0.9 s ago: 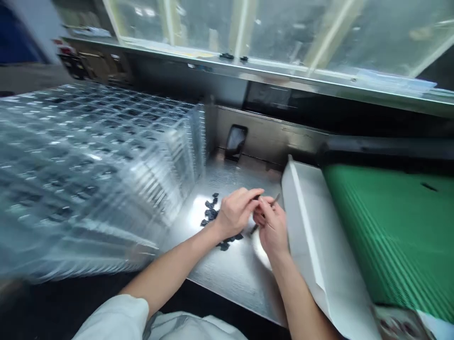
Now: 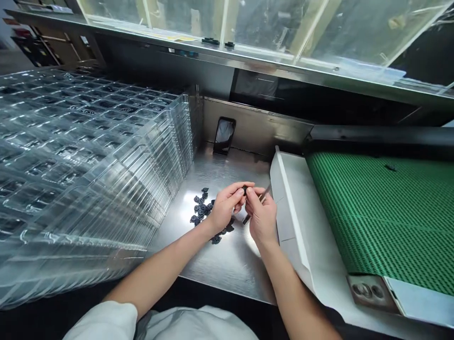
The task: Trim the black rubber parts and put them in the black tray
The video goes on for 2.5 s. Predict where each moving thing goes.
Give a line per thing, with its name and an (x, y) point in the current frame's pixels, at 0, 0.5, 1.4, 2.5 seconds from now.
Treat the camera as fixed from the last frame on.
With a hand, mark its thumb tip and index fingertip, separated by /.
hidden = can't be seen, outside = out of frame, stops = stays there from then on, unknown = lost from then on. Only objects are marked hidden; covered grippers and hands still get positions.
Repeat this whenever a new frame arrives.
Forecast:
metal trimming knife: (257, 203) (250, 196) (250, 194) (262, 203)

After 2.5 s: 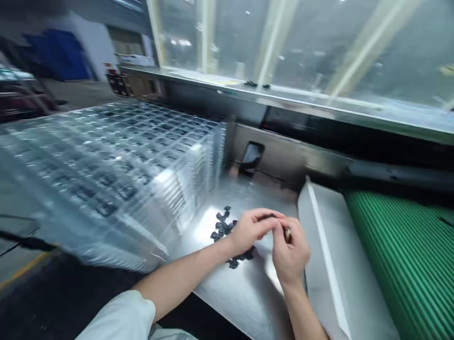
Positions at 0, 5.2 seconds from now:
metal trimming knife: (287, 232) (278, 246)
small black rubber part: (270, 217) (274, 245)
left hand: (277, 218)/(281, 218) (284, 230)/(265, 246)
right hand: (272, 220)/(269, 225) (282, 222)/(269, 213)

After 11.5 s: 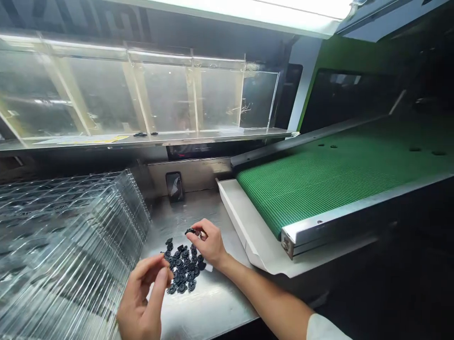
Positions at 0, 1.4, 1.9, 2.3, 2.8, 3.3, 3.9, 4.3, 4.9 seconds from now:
metal trimming knife: (198, 232) hidden (211, 225) (209, 225) (199, 225) (200, 225) (201, 225) (200, 226) (202, 221)
left hand: (160, 271)/(154, 260) (203, 227)/(203, 217) (193, 223)/(200, 216) (192, 221)/(201, 217) (190, 220)/(195, 217) stops

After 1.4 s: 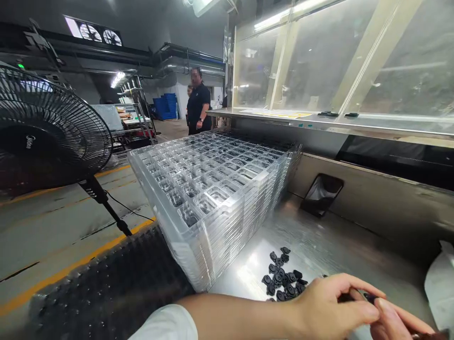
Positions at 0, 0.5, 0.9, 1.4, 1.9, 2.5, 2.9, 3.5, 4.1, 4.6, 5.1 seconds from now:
metal trimming knife: hidden (408, 339) outside (374, 307) (377, 311) (378, 312) (375, 312) (391, 314) (381, 332) (368, 326) outside
small black rubber part: (367, 297) (367, 296) (371, 298) (364, 290) (368, 294) (369, 296) (369, 297) (365, 293) (336, 286) (345, 285) (368, 300)
left hand: (377, 317)/(379, 294) (369, 297)/(380, 294) (380, 302)/(386, 299) (369, 291)/(371, 286) (370, 294)/(375, 293) (373, 297)/(377, 295) (372, 296)/(379, 297) (370, 294)/(377, 296) (338, 269)/(336, 274) (347, 278)/(347, 284) (378, 304)/(378, 303)

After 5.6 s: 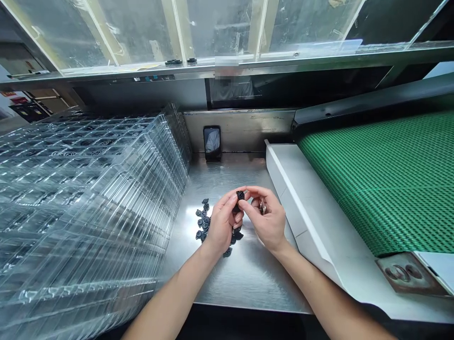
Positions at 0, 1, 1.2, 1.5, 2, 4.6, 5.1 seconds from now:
metal trimming knife: (262, 206) (258, 199) (254, 201) (242, 199) (243, 202) (243, 213) (241, 213)
small black rubber part: (240, 196) (235, 196) (235, 196) (234, 194) (233, 194) hidden (108, 125)
left hand: (239, 195)/(245, 189) (235, 194)/(239, 192) (233, 193)/(238, 190) (232, 192)/(235, 188) (232, 192)/(235, 188) (79, 122)/(81, 125) (116, 140)/(121, 131)
right hand: (243, 201)/(247, 189) (247, 195)/(245, 195) (244, 196)/(243, 200) (247, 199)/(239, 204) (244, 200)/(240, 205) (231, 213)/(231, 210) (233, 211)/(231, 213)

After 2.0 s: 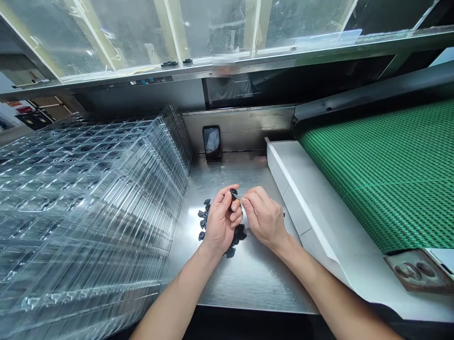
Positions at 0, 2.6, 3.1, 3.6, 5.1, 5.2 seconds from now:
metal trimming knife: (245, 201) (245, 212) (243, 212) (258, 206) (257, 198) (258, 199)
small black rubber part: (233, 194) hidden (106, 130) hidden hidden hidden
left hand: (232, 192)/(235, 187) (76, 128)/(78, 131) (114, 144)/(119, 135) (187, 321)/(203, 304) (210, 201)/(211, 200) (211, 201)/(211, 199)
right hand: (245, 199)/(242, 205) (233, 213)/(233, 210) (235, 211)/(233, 213) (249, 199)/(244, 194) (245, 195)/(242, 196) (245, 195)/(243, 196)

